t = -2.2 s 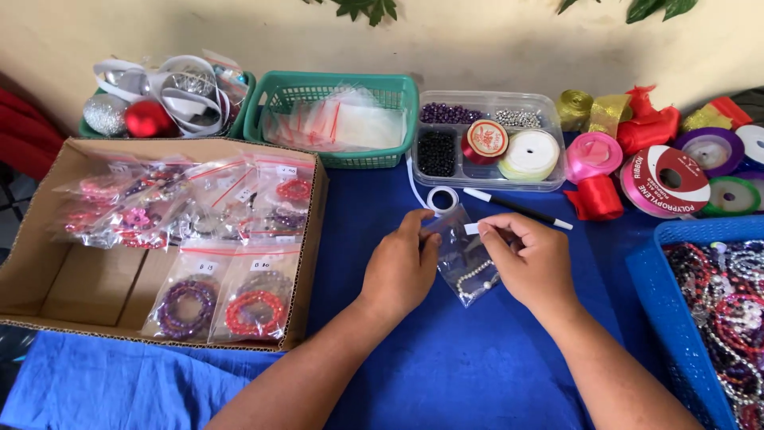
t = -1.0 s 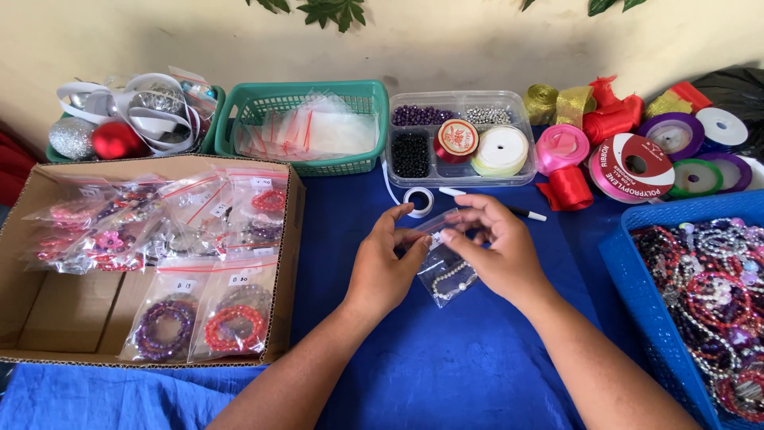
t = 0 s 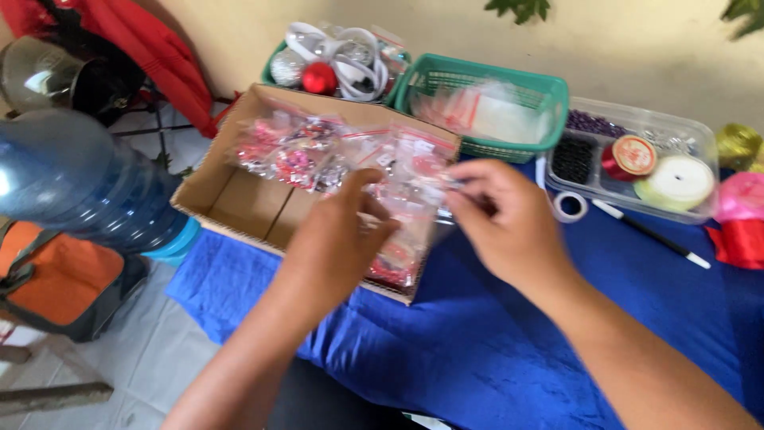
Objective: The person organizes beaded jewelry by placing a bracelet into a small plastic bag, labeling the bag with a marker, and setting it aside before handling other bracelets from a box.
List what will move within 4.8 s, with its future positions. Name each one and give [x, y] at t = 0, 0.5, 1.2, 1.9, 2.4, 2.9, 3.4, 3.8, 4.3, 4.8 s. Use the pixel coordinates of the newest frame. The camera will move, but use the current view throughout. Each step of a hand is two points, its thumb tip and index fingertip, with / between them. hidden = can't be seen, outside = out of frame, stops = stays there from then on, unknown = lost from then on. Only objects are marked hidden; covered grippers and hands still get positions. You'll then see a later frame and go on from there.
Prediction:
clear zip bag with white pearl bracelet: [412, 209] [348, 223] [343, 233] [346, 233] [330, 237] stops
left hand: [396, 226]/[380, 178] [337, 228]/[312, 191] [336, 242]/[326, 233] [331, 227]/[314, 204] [425, 228]/[404, 177] [540, 249]/[542, 238] [558, 259]/[556, 231] [560, 261]/[554, 230] [560, 264]/[554, 234] [575, 271]/[573, 244]
right hand: [448, 199]/[452, 180] [365, 198]/[371, 176] [341, 237]/[348, 216] [377, 257]/[384, 234] [457, 243]/[465, 211] [609, 255]/[620, 244] [594, 258]/[608, 239] [591, 263]/[605, 241] [589, 266]/[604, 242] [594, 283]/[619, 253]

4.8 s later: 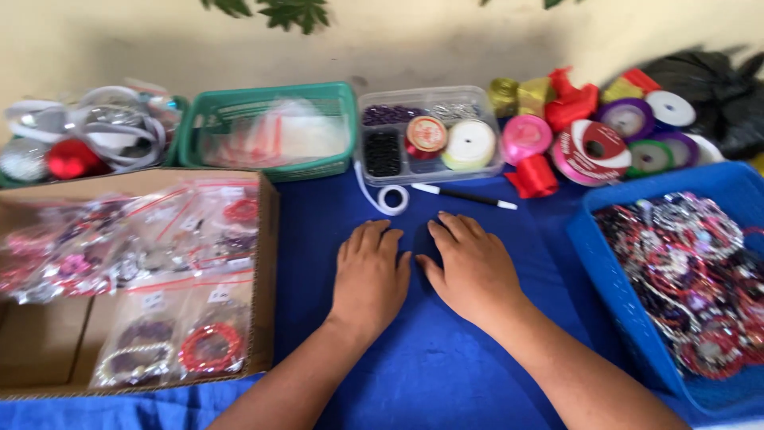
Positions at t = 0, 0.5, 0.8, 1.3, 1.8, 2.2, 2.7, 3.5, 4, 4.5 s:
thin red beaded bracelet: hidden hidden hidden hidden [674, 258] [466, 275] [399, 261] [401, 259] [391, 265] [406, 254]
left hand: [405, 256]/[395, 232] [445, 290]/[447, 260] [481, 331]/[484, 305] [669, 358]/[676, 335] [639, 311]/[641, 266] [456, 276]/[444, 257] [386, 251]/[379, 238] [380, 252]/[376, 245] [380, 249]/[377, 228] [388, 255]/[381, 226]
right hand: [424, 261]/[434, 225] [458, 271]/[473, 237] [559, 306]/[559, 279] [675, 296]/[683, 283] [704, 266]/[698, 260] [487, 270]/[488, 253] [412, 245]/[418, 244] [412, 251]/[413, 236] [408, 248]/[407, 242] [417, 241]/[420, 237]

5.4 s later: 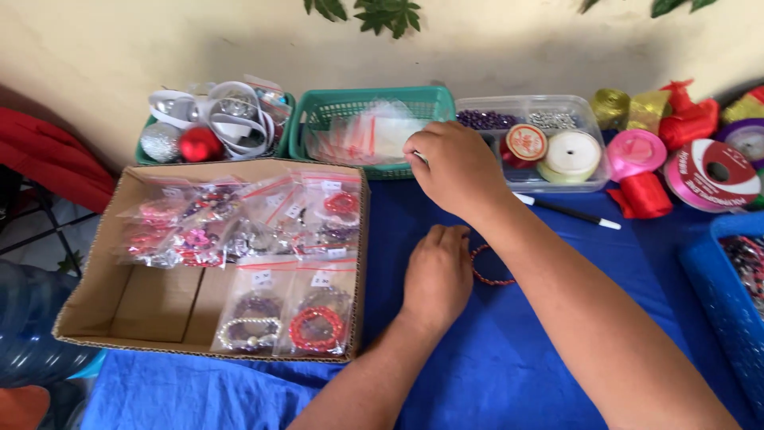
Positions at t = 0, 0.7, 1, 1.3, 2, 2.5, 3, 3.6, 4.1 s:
thin red beaded bracelet: [492, 264] [498, 261] [503, 261] [509, 259] [508, 254] [506, 256] [505, 252] [519, 260] [535, 251]
small clear zip bag: hidden hidden hidden hidden [429, 127] [470, 215] [468, 224] [466, 228] [492, 244]
left hand: [462, 242]/[464, 232] [453, 229]/[456, 220] [378, 123]/[357, 123] [389, 141]/[359, 132] [450, 133]/[444, 141] [490, 241]/[485, 237] [484, 241]/[477, 234] [484, 244]/[475, 238] [512, 285]/[491, 208]
right hand: [409, 161]/[412, 159] [504, 235]/[509, 234] [506, 242]/[515, 238] [511, 242]/[519, 235] [511, 242]/[518, 228] [521, 236]/[522, 214] [523, 238]/[523, 224] [531, 243]/[531, 241] [541, 250]/[543, 219]

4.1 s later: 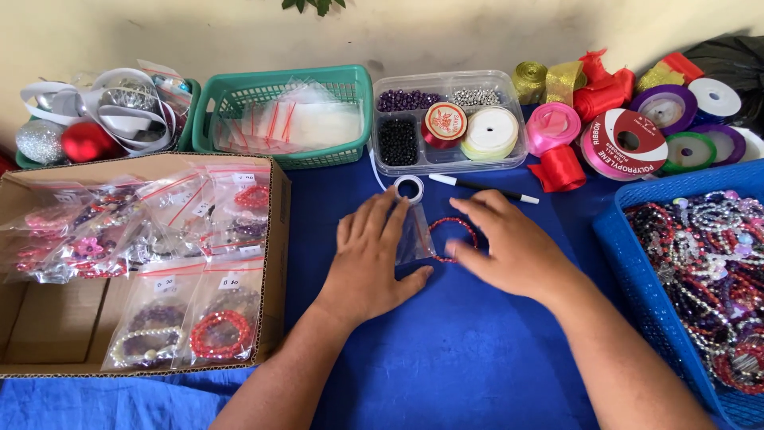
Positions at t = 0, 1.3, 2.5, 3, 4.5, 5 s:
thin red beaded bracelet: [451, 239] [437, 239] [428, 245] [421, 244] [434, 277] [432, 284]
small clear zip bag: [406, 234] [404, 243] [408, 250] [412, 253] [434, 284] [432, 282]
left hand: [428, 274]/[403, 197] [427, 277]/[390, 214] [433, 284]/[408, 216] [434, 289]/[407, 217] [411, 246]/[415, 238] [417, 250]/[416, 242]
right hand: [456, 237]/[458, 205] [452, 252]/[455, 239] [449, 251]/[450, 239] [461, 232]/[465, 212] [436, 246]/[434, 237] [431, 251]/[434, 242]

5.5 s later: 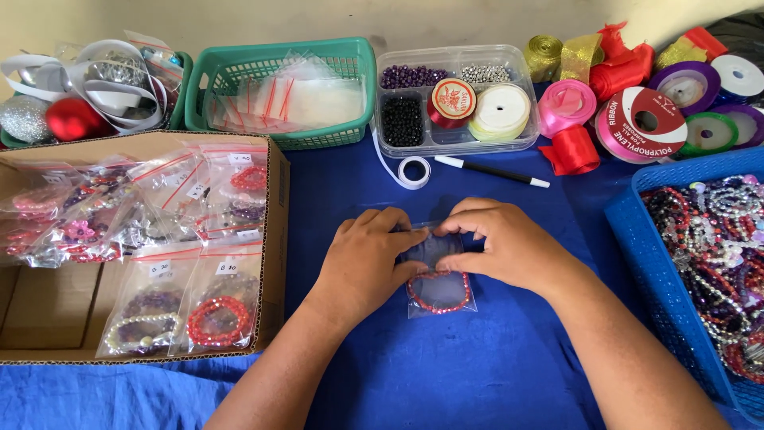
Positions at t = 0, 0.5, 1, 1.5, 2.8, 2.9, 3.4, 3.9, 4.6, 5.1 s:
thin red beaded bracelet: [438, 291] [439, 295] [434, 283] [431, 284] [432, 296] [432, 296] [429, 296] [429, 297] [431, 294] [398, 273]
small clear zip bag: [438, 271] [437, 273] [433, 262] [431, 262] [432, 271] [433, 271] [430, 269] [430, 270] [432, 268] [396, 248]
left hand: [423, 271]/[425, 235] [415, 282]/[422, 236] [422, 275]/[421, 233] [413, 262]/[420, 251] [424, 283]/[424, 247] [424, 284]/[425, 244] [424, 277]/[416, 233] [423, 278]/[414, 234] [423, 275]/[404, 228] [389, 246]/[370, 207]
right hand: [444, 265]/[442, 236] [450, 274]/[441, 237] [447, 272]/[435, 226] [443, 262]/[442, 251] [451, 274]/[444, 269] [445, 277]/[442, 256] [439, 277]/[431, 232] [441, 275]/[427, 230] [471, 250]/[454, 231] [449, 248]/[442, 200]

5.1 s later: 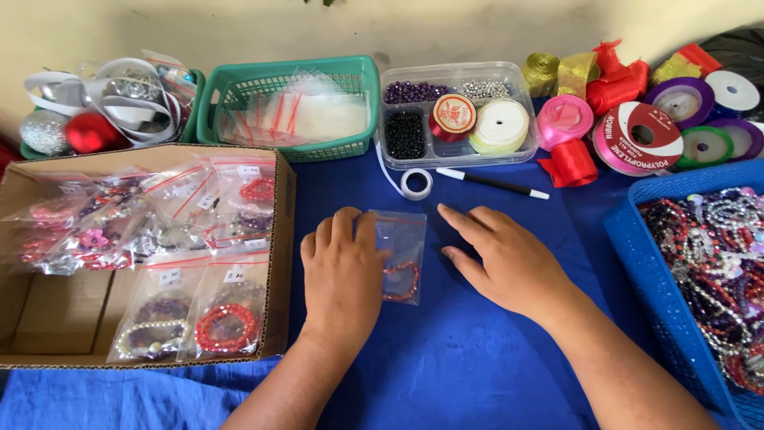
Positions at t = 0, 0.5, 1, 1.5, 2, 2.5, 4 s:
thin red beaded bracelet: [398, 282] [372, 262] [348, 242] [326, 224] stops
small clear zip bag: [395, 257] [352, 227] [334, 206] [326, 208] stops
silver and dark beaded bracelet: hidden hidden hidden hidden [733, 282] [751, 279] [450, 219]
left hand: [389, 255]/[371, 217] [409, 248]/[355, 217] [406, 237]/[342, 196] [464, 287]/[452, 224] [463, 296]/[467, 246] [462, 297]/[466, 247] [409, 222]/[407, 233]
right hand: [448, 258]/[441, 210] [442, 259]/[444, 214] [444, 263]/[450, 221] [474, 235]/[475, 209] [740, 293]/[724, 280] [753, 276]/[759, 273] [462, 197]/[462, 197]

